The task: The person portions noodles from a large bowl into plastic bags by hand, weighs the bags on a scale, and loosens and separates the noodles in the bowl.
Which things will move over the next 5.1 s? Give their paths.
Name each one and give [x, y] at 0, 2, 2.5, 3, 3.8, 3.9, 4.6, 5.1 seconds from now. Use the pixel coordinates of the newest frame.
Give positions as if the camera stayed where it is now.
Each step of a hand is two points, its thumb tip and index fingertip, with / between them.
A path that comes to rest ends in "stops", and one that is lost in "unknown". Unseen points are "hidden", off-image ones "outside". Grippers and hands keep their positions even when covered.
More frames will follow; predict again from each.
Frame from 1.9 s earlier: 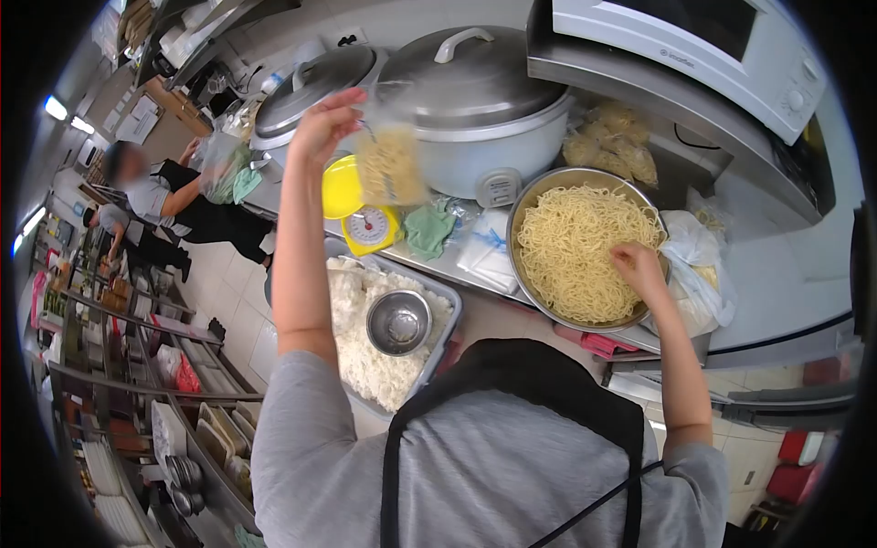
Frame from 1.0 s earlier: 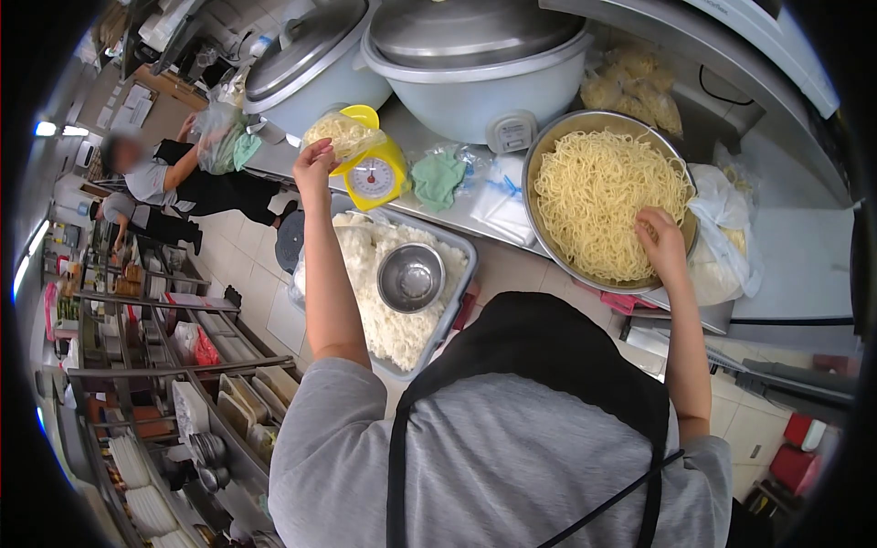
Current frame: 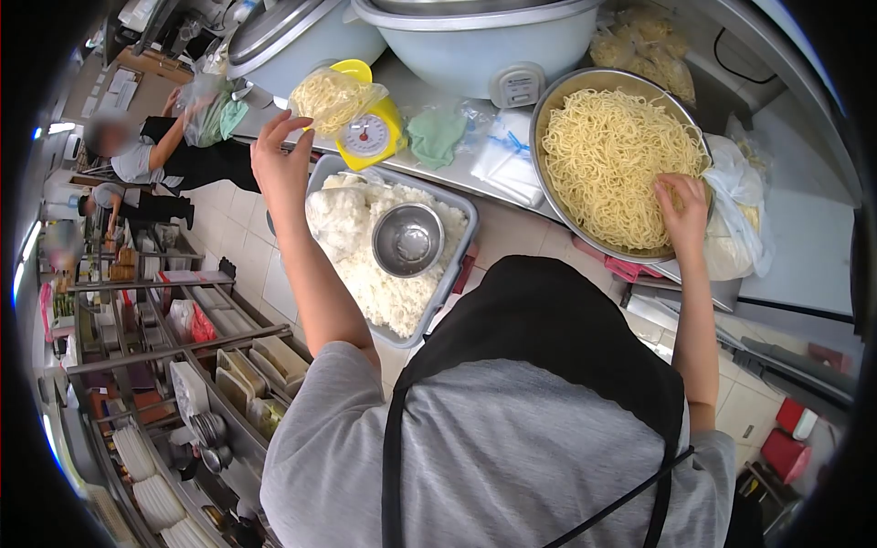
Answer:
clear plastic bag of noodles: [333, 99] hidden [606, 172] [611, 173] [609, 169] [608, 169] [613, 178] [698, 108]

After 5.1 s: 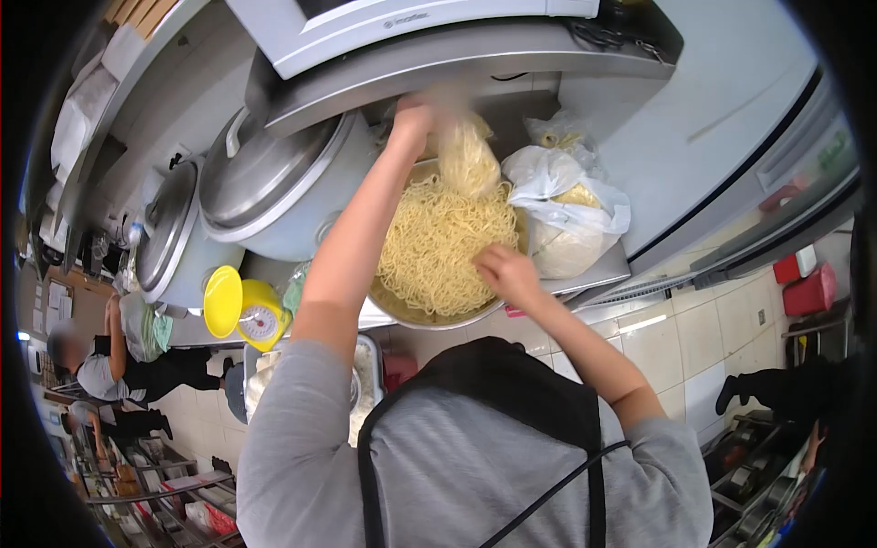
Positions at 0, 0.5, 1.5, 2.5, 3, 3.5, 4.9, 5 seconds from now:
clear plastic bag of noodles: [466, 155] [448, 127] hidden hidden hidden hidden hidden hidden
clear plastic bag: hidden hidden [355, 282] [350, 268] [395, 250] [271, 291] [258, 297] [257, 297]
bunch of yellow noodles: [441, 247] [441, 247] [441, 247] [441, 247] [441, 247] [414, 236] [340, 197] [332, 192]
left hand: [442, 95]/[445, 98] [428, 118]/[430, 116] [340, 282]/[331, 275] [373, 303]/[352, 307] [370, 285]/[361, 282] [250, 320]/[247, 325] unknown
right hand: [482, 266]/[481, 260] [481, 267]/[480, 262] [430, 256]/[424, 225] [372, 301]/[376, 289] [404, 228]/[410, 216] [434, 238]/[412, 209] unknown

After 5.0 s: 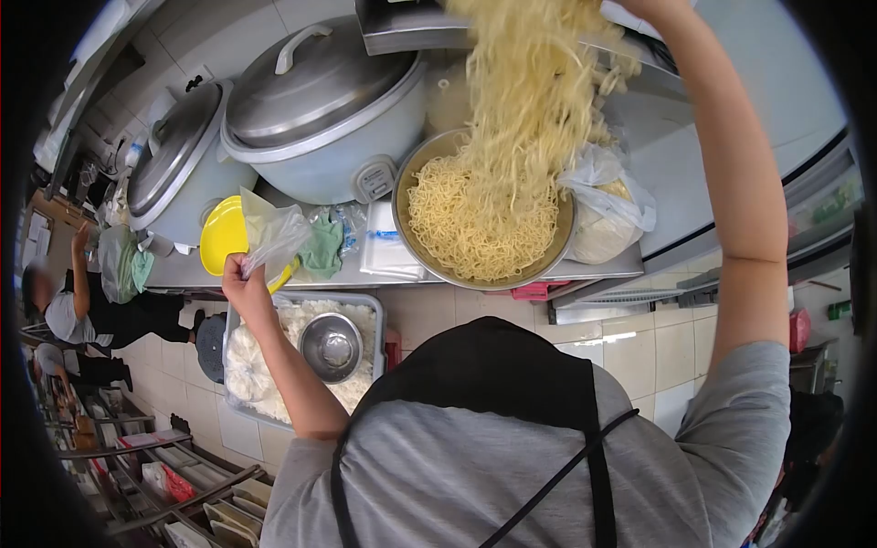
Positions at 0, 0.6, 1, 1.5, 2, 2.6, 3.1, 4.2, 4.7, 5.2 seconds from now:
clear plastic bag: [273, 233] [273, 237] [284, 239] [285, 234] [290, 236] [293, 230] [309, 225] [415, 164] [453, 130] [461, 175]
bunch of yellow noodles: [528, 96] [506, 98] [481, 209] [522, 110] [484, 209] [518, 109] [478, 210] [502, 161] [523, 174] [521, 158]
left hand: [258, 254]/[251, 265] [259, 257]/[252, 266] [264, 261]/[258, 269] [267, 256]/[260, 267] [275, 263]/[268, 269] [277, 257]/[269, 262] [287, 246]/[280, 252] [391, 159]/[391, 146] [433, 119]/[431, 109] [499, 134]/[506, 129]
right hand: outside [516, 48]/[505, 28] [473, 262]/[463, 248] [519, 74]/[509, 73] [485, 216]/[473, 190] [516, 55]/[526, 46] [509, 229]/[481, 180] [508, 171]/[504, 142] [523, 193]/[518, 162] [533, 141]/[516, 132]

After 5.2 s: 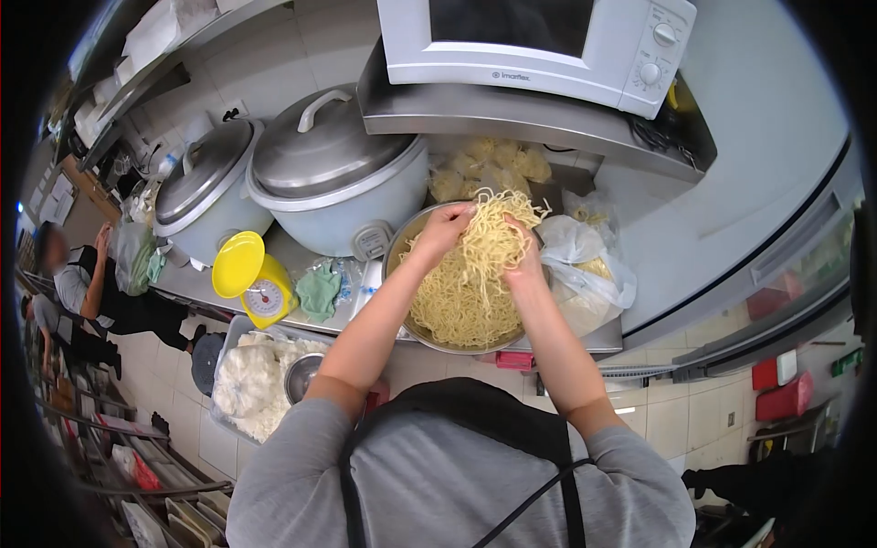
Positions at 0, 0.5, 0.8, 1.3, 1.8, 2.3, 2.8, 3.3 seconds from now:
clear plastic bag: [445, 247] [457, 243] [447, 259] [447, 260] [437, 266] [435, 256] [440, 262] [444, 263]
bunch of yellow noodles: [495, 236] [463, 215] [450, 255] [453, 249] [441, 264] [441, 251] [436, 221] [442, 253]
left hand: [474, 213]/[483, 208] [485, 229]/[488, 224] [439, 197]/[441, 190] [426, 240]/[436, 232] [416, 237]/[424, 202] [408, 232]/[414, 201] [424, 235]/[420, 199] [438, 232]/[440, 226]
right hand: [505, 220]/[493, 211] [454, 226]/[449, 209] [441, 230]/[441, 224] [472, 236]/[467, 213] [419, 233]/[420, 228] [452, 258]/[454, 238] [428, 178]/[420, 171] [439, 223]/[432, 206]

